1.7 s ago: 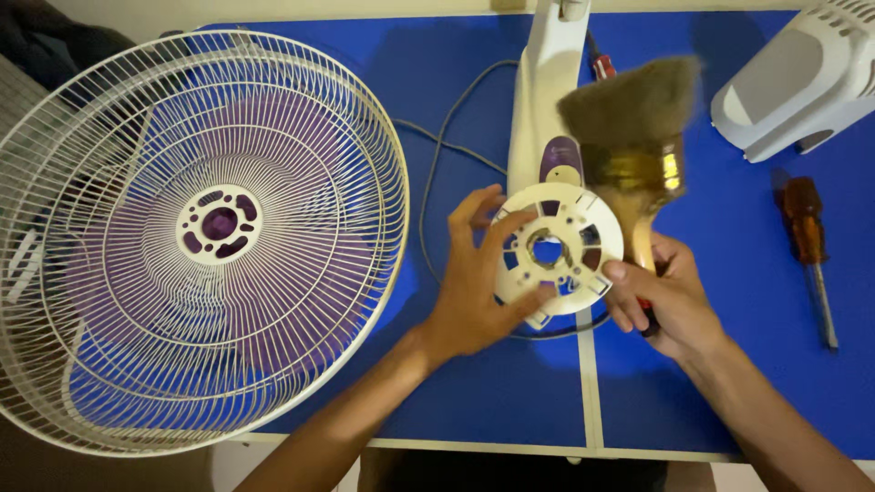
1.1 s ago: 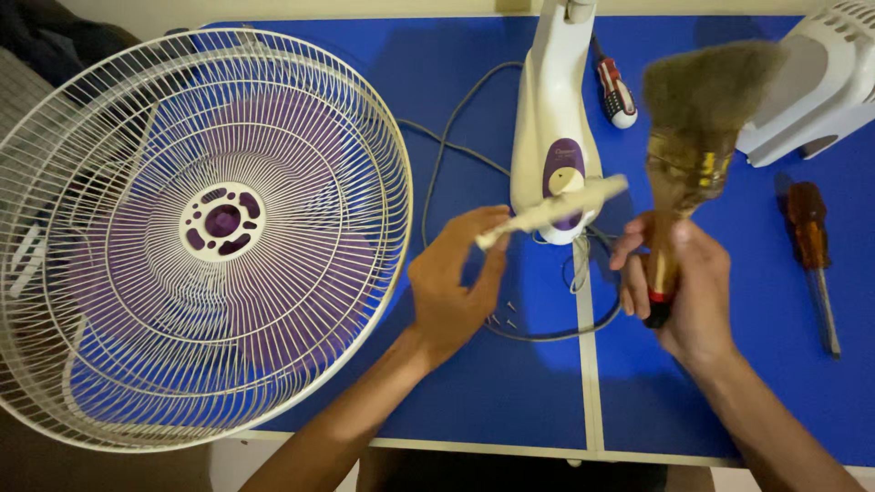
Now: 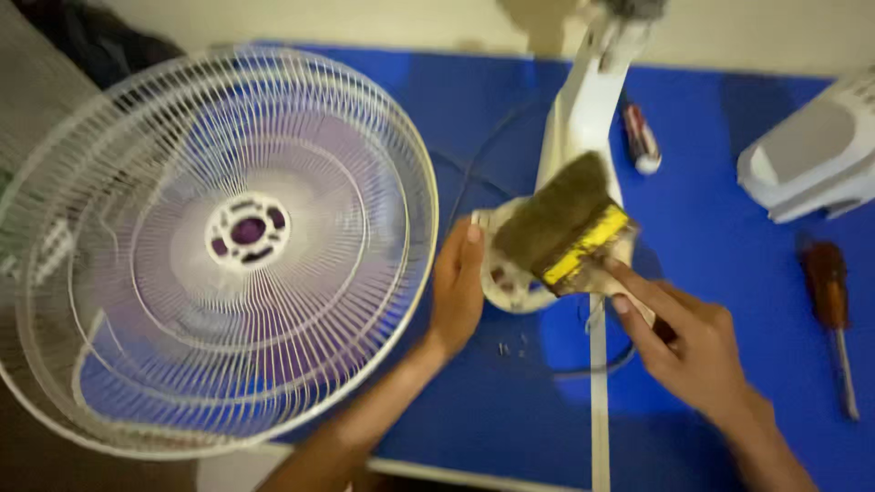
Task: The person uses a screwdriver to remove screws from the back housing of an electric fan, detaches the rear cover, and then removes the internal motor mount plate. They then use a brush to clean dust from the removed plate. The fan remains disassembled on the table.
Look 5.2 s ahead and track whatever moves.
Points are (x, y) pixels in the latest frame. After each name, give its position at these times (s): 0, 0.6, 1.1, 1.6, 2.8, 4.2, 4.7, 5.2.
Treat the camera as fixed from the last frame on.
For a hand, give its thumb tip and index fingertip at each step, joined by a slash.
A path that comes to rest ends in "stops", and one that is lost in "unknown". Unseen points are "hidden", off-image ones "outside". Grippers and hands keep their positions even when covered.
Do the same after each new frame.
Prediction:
round white plastic motor mount plate: (522, 256) (525, 272) (516, 265) (516, 255) (530, 253) (524, 211) (528, 221) (548, 223)
wide paintbrush with wooden handle: (585, 247) (587, 244) (586, 254) (581, 255) (620, 216) (641, 205) (640, 211) (651, 209)
left hand: (475, 222)/(500, 229) (476, 228)/(513, 227) (463, 225)/(508, 219) (453, 221)/(500, 216) (479, 223)/(507, 223) (482, 246)/(486, 209) (499, 270)/(494, 224) (516, 262)/(516, 226)
right hand: (618, 299)/(615, 258) (622, 295)/(624, 258) (609, 307)/(607, 270) (611, 308)/(607, 273) (643, 272)/(651, 230) (661, 267)/(671, 225) (652, 269)/(663, 228) (663, 266)/(676, 230)

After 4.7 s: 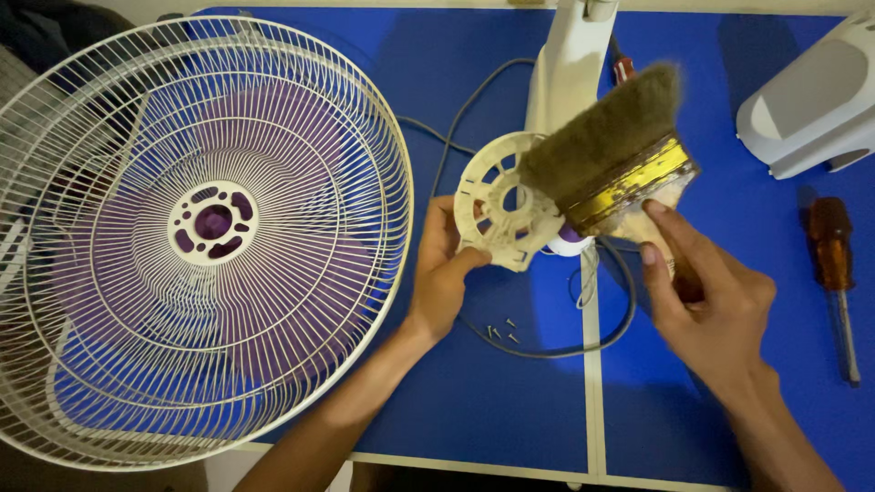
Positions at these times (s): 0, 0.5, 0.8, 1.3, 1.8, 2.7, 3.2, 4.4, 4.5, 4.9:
round white plastic motor mount plate: (511, 201) (533, 202) (523, 200) (517, 187) (508, 185) (501, 174) (498, 175) (505, 181) (502, 178) (501, 173)
wide paintbrush with wooden handle: (630, 186) (642, 184) (611, 202) (622, 191) (623, 197) (627, 191) (661, 170) (660, 188) (645, 194) (650, 186)
left hand: (483, 255)/(476, 205) (500, 246)/(499, 208) (501, 245)/(494, 211) (497, 232)/(487, 204) (487, 231)/(471, 181) (481, 223)/(458, 178) (482, 222)/(458, 175) (483, 227)/(466, 184) stops
right hand: (643, 248)/(654, 204) (655, 245)/(668, 205) (643, 260)/(645, 220) (642, 249)/(650, 211) (647, 254)/(652, 215) (655, 250)/(662, 208) (675, 259)/(698, 210) (670, 273)/(699, 240) (665, 277)/(691, 242) (668, 268)/(696, 235)

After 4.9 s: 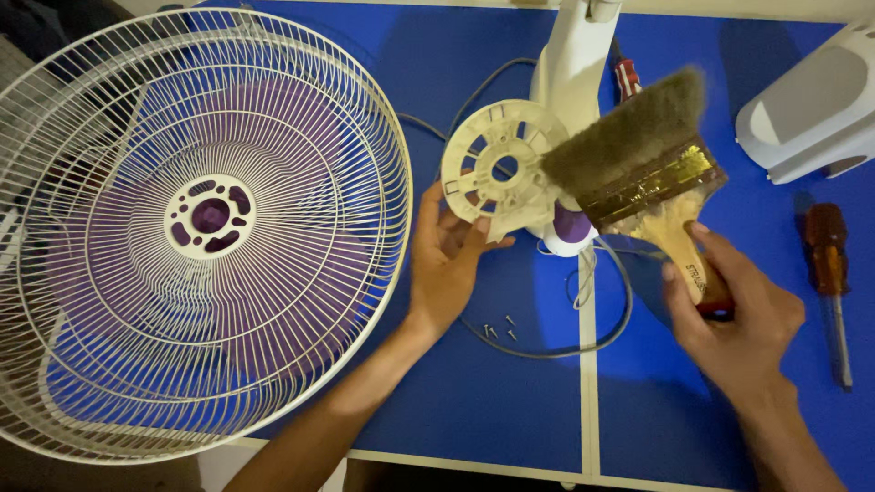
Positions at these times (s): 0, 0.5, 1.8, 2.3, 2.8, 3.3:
round white plastic motor mount plate: (503, 169) (500, 164) (497, 189) (501, 195) (504, 188) (523, 194)
wide paintbrush with wooden handle: (651, 184) (644, 188) (600, 222) (607, 227) (604, 233) (611, 227)
left hand: (486, 218)/(467, 176) (480, 215)/(464, 175) (431, 195)/(488, 180) (430, 197)/(494, 188) (478, 218)/(482, 172) (504, 236)/(501, 191)
right hand: (668, 266)/(697, 233) (665, 268)/(690, 235) (638, 286)/(650, 253) (644, 285)/(660, 258) (647, 291)/(654, 261) (649, 287)/(678, 255)

